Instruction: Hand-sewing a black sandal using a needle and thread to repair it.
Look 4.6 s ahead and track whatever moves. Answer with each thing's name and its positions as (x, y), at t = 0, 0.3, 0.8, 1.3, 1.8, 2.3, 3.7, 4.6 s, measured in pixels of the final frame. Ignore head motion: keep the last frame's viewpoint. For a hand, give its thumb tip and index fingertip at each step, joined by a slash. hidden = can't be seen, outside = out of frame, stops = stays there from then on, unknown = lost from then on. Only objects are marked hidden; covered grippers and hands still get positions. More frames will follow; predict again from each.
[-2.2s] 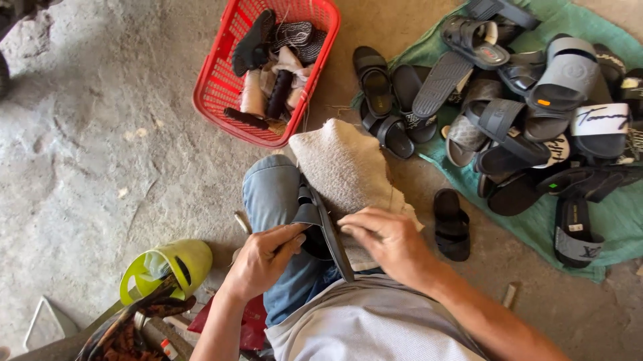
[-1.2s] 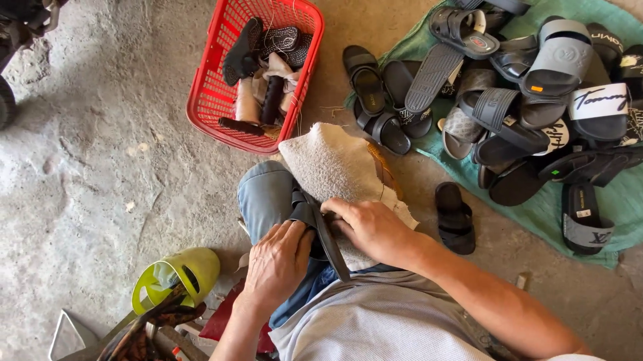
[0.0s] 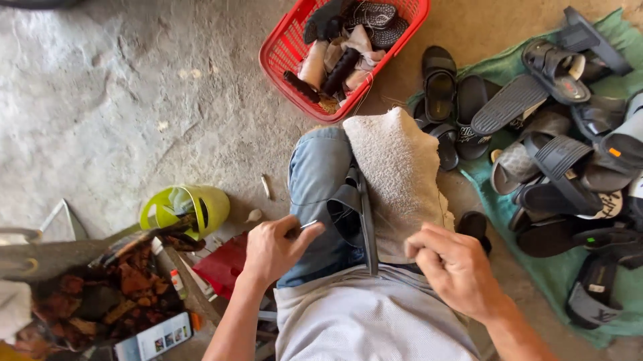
black strap sandal: (356, 216) (356, 216) (367, 207) (372, 211) (378, 208) (383, 206) (383, 209) (386, 203)
metal sewing awl needle: (303, 227) (301, 219) (343, 221) (349, 236) (335, 270) (219, 224) (390, 269) (354, 237)
left hand: (317, 227)/(283, 243) (311, 221)/(299, 242) (340, 221)/(335, 220) (351, 228)/(335, 243) (353, 275)/(349, 272) (214, 223)/(214, 204) (379, 260)/(396, 225) (341, 252)/(351, 227)
right hand: (418, 243)/(408, 256) (417, 254)/(404, 265) (383, 235)/(384, 195) (396, 237)/(400, 229) (424, 224)/(431, 240) (427, 225)/(434, 239) (445, 265)/(436, 211) (419, 224)/(415, 231)

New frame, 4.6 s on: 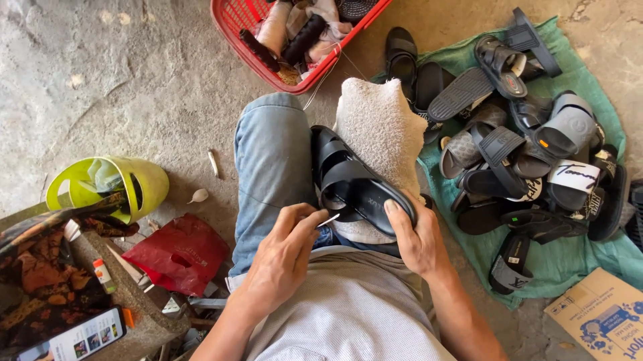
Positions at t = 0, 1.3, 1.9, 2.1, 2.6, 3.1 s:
black strap sandal: (359, 185) (377, 183) (364, 185) (350, 179) (354, 176) (312, 184)
metal sewing awl needle: (328, 220) (391, 194) (353, 196) (344, 188) (318, 178) (292, 168)
left hand: (314, 236)/(325, 210) (367, 222)/(385, 198) (325, 217)/(348, 194) (314, 203)/(338, 185) (336, 191)/(358, 176) (291, 174)/(295, 167)
right hand: (393, 206)/(386, 213) (426, 213)/(404, 209) (383, 222)/(381, 197) (364, 218)/(367, 187) (361, 224)/(378, 181) (386, 203)/(374, 172)

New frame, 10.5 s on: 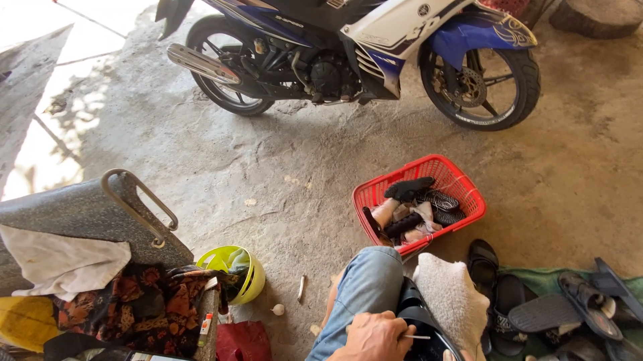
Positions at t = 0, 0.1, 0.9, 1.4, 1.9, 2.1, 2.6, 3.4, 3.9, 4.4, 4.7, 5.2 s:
black strap sandal: hidden (424, 331) (431, 326) (435, 328) (434, 321) (433, 323) (439, 330) (423, 327) (423, 332) (424, 328) (429, 331) (433, 322)
metal sewing awl needle: (414, 336) (419, 338) (432, 355) outside (432, 358) (427, 342) (441, 349) (254, 286) (401, 352) outside outside outside
left hand: (413, 328)/(397, 338) (413, 329)/(397, 337) (423, 334)/(419, 332) (432, 359)/(433, 351) (425, 326)/(423, 329) (413, 316)/(420, 317) (433, 339)/(436, 332) (266, 287)/(259, 291) (391, 330)/(393, 332) (420, 359)/(436, 335) outside/(441, 337) (418, 360)/(442, 339)

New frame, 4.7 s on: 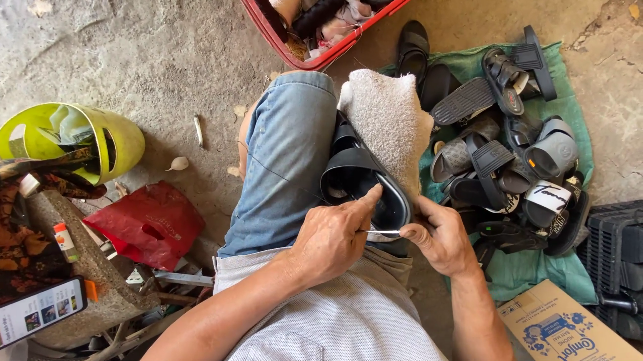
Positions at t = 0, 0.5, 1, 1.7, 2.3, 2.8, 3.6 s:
black strap sandal: (366, 183) (372, 171) (380, 186) (383, 184) (380, 182) (363, 189) (322, 182)
metal sewing awl needle: (380, 232) (378, 231) (383, 202) (403, 196) (388, 193) (376, 187) (305, 166)
left hand: (359, 219)/(381, 188) (354, 220)/(382, 191) (351, 233)/(372, 208) (374, 221)/(397, 196) (359, 217)/(378, 191) (345, 200)/(372, 181) (294, 169)/(308, 164)
right hand: (395, 231)/(407, 235) (410, 204)/(393, 219) (423, 223)/(400, 220) (432, 220)/(410, 226) (403, 221)/(402, 204) (370, 219)/(389, 191) (425, 202)/(410, 197)

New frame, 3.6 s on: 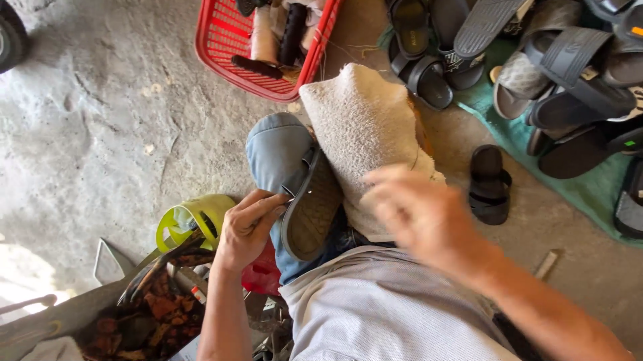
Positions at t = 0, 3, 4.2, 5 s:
black strap sandal: (311, 206) (339, 202) (352, 199) (362, 197)
metal sewing awl needle: (285, 202) (290, 224) (304, 245) (339, 224)
left hand: (276, 208)/(288, 198) (320, 225)/(285, 238) (316, 247)/(313, 252) (338, 226)/(340, 225)
right hand: (377, 202)/(369, 199) (393, 193)/(389, 193) (353, 233)/(366, 209) (373, 221)/(407, 227)

